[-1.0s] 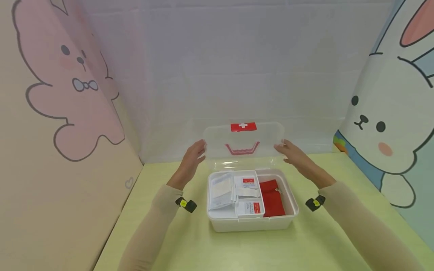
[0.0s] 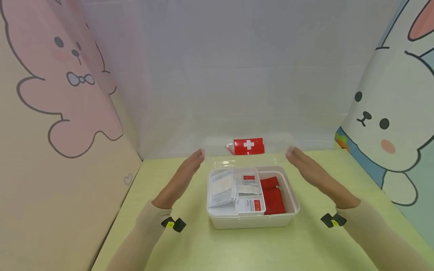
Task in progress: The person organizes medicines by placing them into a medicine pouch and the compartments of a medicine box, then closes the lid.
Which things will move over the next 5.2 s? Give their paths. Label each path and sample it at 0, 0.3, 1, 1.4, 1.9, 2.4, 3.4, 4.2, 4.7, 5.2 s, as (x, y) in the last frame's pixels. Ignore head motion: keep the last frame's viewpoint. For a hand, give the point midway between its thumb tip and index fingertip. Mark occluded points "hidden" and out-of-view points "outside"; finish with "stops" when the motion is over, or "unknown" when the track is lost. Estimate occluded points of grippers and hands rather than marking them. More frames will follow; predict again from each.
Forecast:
left hand: (202, 152) (201, 162) (203, 172) (203, 174) (204, 177) (202, 182) (208, 198) (210, 202) stops
right hand: (288, 151) (289, 158) (290, 172) (296, 172) (277, 195) (264, 204) (266, 224) (266, 228) (266, 228) (278, 212)

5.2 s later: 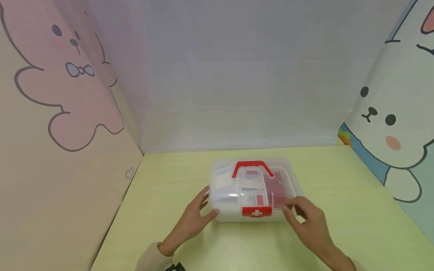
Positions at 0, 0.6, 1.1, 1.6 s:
white first aid box with clear lid: (255, 190) (255, 190) (255, 186) (253, 177)
left hand: (214, 198) (215, 195) (216, 191) (215, 181)
right hand: (282, 209) (289, 192) (289, 188) (285, 178)

